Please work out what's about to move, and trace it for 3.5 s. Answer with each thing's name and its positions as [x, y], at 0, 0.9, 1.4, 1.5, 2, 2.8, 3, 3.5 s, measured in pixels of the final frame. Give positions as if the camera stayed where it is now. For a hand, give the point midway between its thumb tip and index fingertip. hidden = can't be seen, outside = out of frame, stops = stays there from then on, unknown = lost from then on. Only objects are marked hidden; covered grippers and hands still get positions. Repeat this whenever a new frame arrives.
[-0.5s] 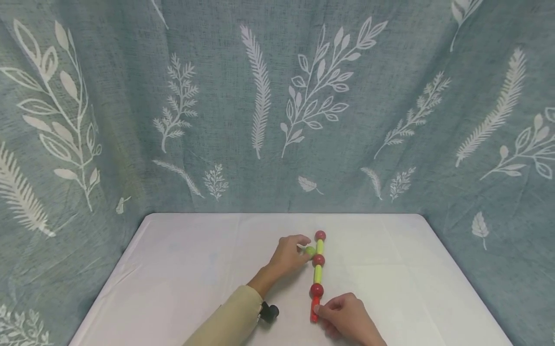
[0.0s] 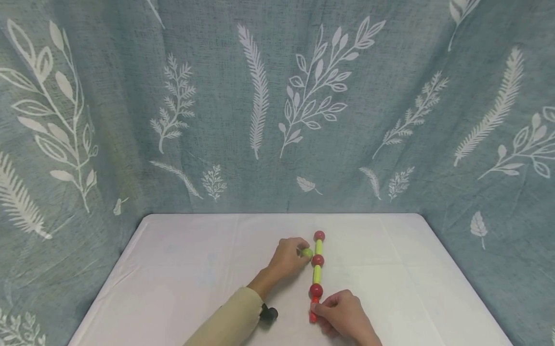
green ball: [307, 254] [300, 325] [309, 330] [310, 329] [310, 327] [304, 328] [295, 328] [283, 326]
chain of red balls and magnetic rods: [317, 275] [316, 275] [316, 275] [316, 275] [316, 275] [308, 273] [297, 273] [284, 272]
left hand: [297, 250] [291, 321] [299, 326] [300, 324] [302, 325] [295, 324] [286, 325] [274, 321]
right hand: [305, 307] [303, 307] [302, 306] [302, 306] [315, 272] [298, 246] [289, 245] [274, 244]

